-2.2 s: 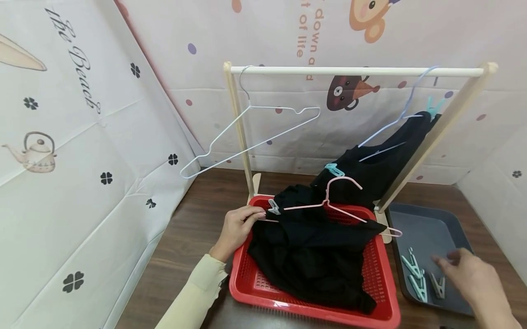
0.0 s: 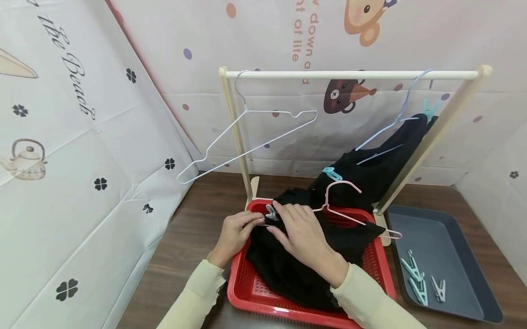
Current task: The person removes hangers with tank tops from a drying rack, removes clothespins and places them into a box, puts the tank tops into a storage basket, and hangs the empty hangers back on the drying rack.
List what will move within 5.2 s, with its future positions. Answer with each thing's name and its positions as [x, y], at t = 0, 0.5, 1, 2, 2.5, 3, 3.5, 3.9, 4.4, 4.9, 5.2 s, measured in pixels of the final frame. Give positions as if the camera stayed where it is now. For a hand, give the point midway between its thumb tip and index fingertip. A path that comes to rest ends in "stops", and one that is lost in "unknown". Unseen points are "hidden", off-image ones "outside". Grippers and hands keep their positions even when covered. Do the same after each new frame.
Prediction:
gray clothespin: [271, 213] [268, 219] [269, 218] [425, 198] [427, 243] [429, 261] [430, 265] stops
right hand: [271, 217] [261, 219] [265, 220] [419, 194] [430, 243] [441, 269] unknown

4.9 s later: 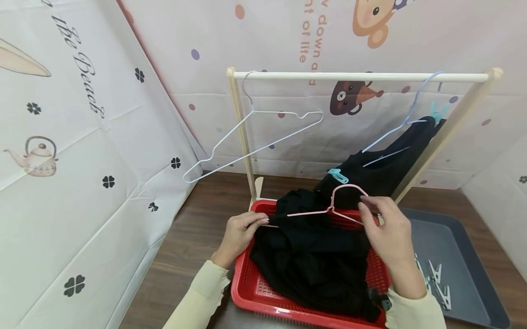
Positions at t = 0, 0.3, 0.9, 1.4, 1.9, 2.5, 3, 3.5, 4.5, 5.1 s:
pink wire hanger: [331, 212] [332, 211] [331, 211] [329, 214] [348, 210] [345, 213] [331, 219] [302, 212] [257, 199] [238, 169]
left hand: [269, 222] [269, 222] [271, 221] [274, 226] [250, 221] [250, 217] [269, 240] [245, 234] [200, 231] [189, 217]
right hand: [365, 204] [346, 212] [339, 217] [339, 220] [358, 211] [354, 213] [340, 220] [342, 216] [340, 219] [318, 225]

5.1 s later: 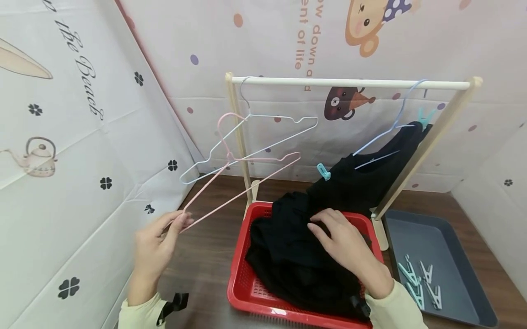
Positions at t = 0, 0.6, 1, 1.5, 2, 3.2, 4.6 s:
pink wire hanger: [236, 171] [252, 142] [264, 143] [266, 147] [263, 176] [259, 194] [265, 189]
left hand: [187, 218] [207, 186] [216, 182] [218, 188] [219, 214] [223, 234] [230, 230]
right hand: [313, 225] [292, 206] [299, 208] [291, 212] [296, 237] [294, 207] [289, 225]

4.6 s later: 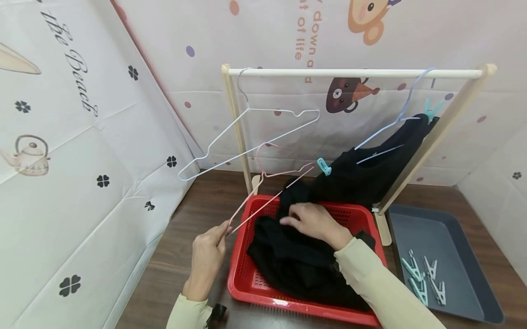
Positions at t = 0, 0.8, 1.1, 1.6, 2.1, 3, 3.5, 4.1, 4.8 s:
pink wire hanger: [265, 186] [267, 185] [267, 185] [267, 185] [268, 185] [258, 165] [254, 160] [253, 158] [260, 133]
left hand: [230, 227] [231, 227] [231, 227] [231, 227] [229, 226] [215, 215] [209, 210] [210, 207] [212, 184]
right hand: [290, 222] [290, 212] [294, 233] [301, 236] [303, 226] [338, 222] [378, 225] [383, 243] [381, 244]

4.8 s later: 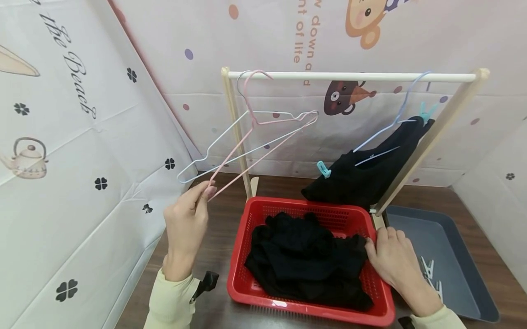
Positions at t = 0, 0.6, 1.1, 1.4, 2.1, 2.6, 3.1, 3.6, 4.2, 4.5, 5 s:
blue wire hanger: [394, 130] [394, 130] [394, 130] [394, 130] [394, 130] [393, 130] [376, 113] [323, 156] [308, 204] [308, 211] [311, 215]
black tank top: [371, 171] [371, 171] [371, 171] [371, 171] [371, 171] [369, 170] [356, 159] [326, 185] [311, 214] [312, 218] [311, 221]
turquoise clothespin: [427, 113] [427, 113] [427, 113] [427, 113] [427, 113] [431, 114] [432, 99] [388, 144] [360, 206] [358, 212] [361, 218]
turquoise clothespin: [324, 169] [324, 169] [324, 169] [324, 169] [324, 169] [318, 159] [290, 142] [244, 177] [237, 208] [240, 215] [242, 219]
left hand: [212, 186] [222, 173] [220, 169] [260, 174] [324, 181] [323, 171] [296, 152] [250, 185] [239, 217] [242, 225] [243, 229]
right hand: [379, 245] [379, 245] [379, 246] [379, 245] [378, 244] [377, 245] [377, 245] [376, 245] [378, 245] [378, 246] [391, 231]

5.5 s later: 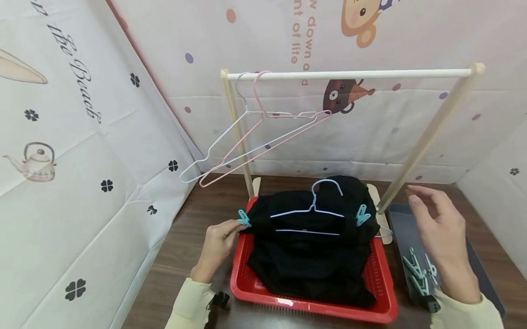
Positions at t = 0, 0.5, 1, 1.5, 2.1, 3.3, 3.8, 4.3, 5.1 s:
turquoise clothespin: [362, 216] [363, 213] [364, 213] [376, 205] [413, 203] [453, 260] [447, 266] stops
right hand: [417, 194] [361, 209] [360, 217] [374, 207] [411, 204] [462, 267] [464, 265] [460, 217] [359, 185]

